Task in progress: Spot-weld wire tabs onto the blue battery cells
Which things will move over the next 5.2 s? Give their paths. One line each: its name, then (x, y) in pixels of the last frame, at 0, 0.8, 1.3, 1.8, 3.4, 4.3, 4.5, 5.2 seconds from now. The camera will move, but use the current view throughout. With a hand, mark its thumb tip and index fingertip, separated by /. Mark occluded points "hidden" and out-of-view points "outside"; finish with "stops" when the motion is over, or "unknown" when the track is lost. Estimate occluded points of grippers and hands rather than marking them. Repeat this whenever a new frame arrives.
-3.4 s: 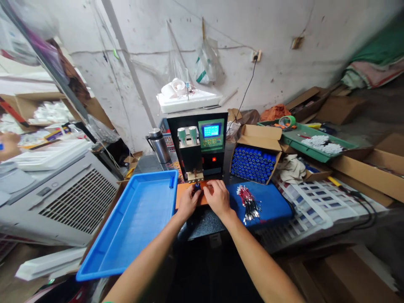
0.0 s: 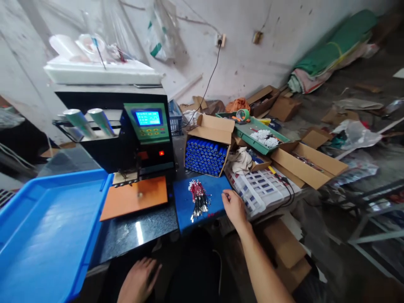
blue battery cell: (104, 184) (104, 184) (104, 184) (104, 184) hidden (78, 196) (97, 193) (104, 195)
red and black wire with metal tabs: hidden hidden (118, 243) (118, 244) hidden (163, 266) stops
right hand: (223, 193)/(220, 191) (210, 193)/(207, 194) (131, 241)/(129, 243) (121, 244)/(125, 234) unknown

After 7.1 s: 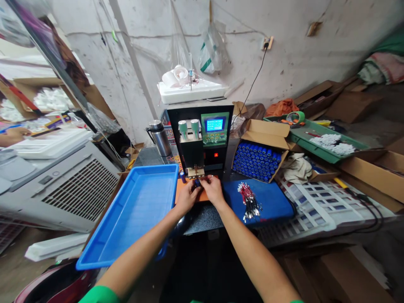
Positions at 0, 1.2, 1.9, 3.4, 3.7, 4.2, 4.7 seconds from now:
left hand: (200, 186)/(202, 180) (200, 186)/(200, 182) (198, 194)/(198, 198) (200, 184)/(199, 184) stops
right hand: (201, 179)/(200, 180) (202, 182)/(205, 187) (203, 183)/(204, 187) (210, 178)/(210, 182) (209, 178)/(209, 182) (208, 179)/(209, 182) (203, 180)/(205, 183)

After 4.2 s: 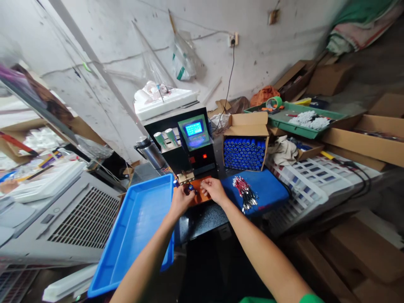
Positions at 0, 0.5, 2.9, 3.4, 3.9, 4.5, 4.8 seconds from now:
blue battery cell: (190, 189) (190, 189) hidden hidden hidden (191, 197) (202, 194)
left hand: (194, 191)/(193, 192) (194, 191)/(195, 189) (199, 208)/(199, 203) (197, 210)/(198, 203) (194, 208)/(196, 201) (198, 200)/(197, 196) (208, 198)/(207, 193)

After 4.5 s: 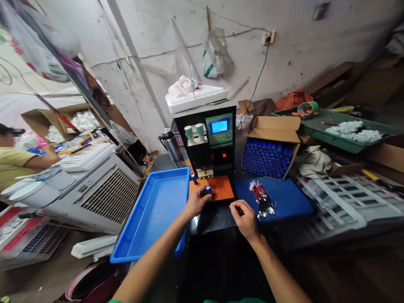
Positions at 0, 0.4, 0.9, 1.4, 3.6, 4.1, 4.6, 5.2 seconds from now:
blue battery cell: (208, 190) (219, 189) (241, 193) (255, 200) hidden hidden hidden hidden
red and black wire with metal tabs: hidden hidden hidden hidden hidden hidden (270, 160) (229, 181)
left hand: (214, 195)/(212, 191) (225, 195)/(224, 189) (238, 192)/(240, 185) (248, 197)/(252, 194) unknown
right hand: (233, 206)/(230, 208) (249, 203)/(246, 205) (263, 201)/(259, 197) (260, 201)/(253, 199) (257, 167)/(260, 168) (269, 161)/(267, 164) (275, 152)/(272, 155) (231, 171)/(230, 175)

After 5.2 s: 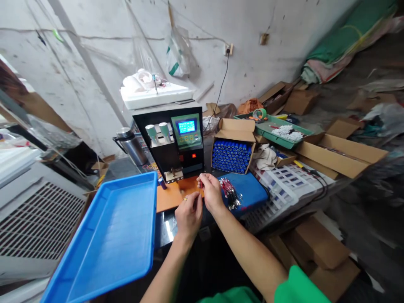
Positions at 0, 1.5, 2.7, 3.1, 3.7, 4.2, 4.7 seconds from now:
blue battery cell: (162, 183) (178, 188) (177, 189) (177, 189) (177, 189) (178, 188) (181, 188)
red and black wire with metal tabs: (199, 184) (190, 188) (182, 184) (182, 185) (182, 184) (184, 186) (186, 186)
left hand: (200, 196)/(201, 194) (183, 191)/(183, 188) (182, 192)/(183, 185) (182, 192)/(183, 186) (182, 191)/(184, 184) (183, 190)/(184, 186) (177, 206)/(177, 205)
right hand: (201, 174)/(200, 178) (192, 184)/(193, 186) (180, 183)/(180, 186) (180, 184)/(181, 185) (181, 184)/(181, 185) (182, 187)/(185, 192) (184, 185)/(188, 191)

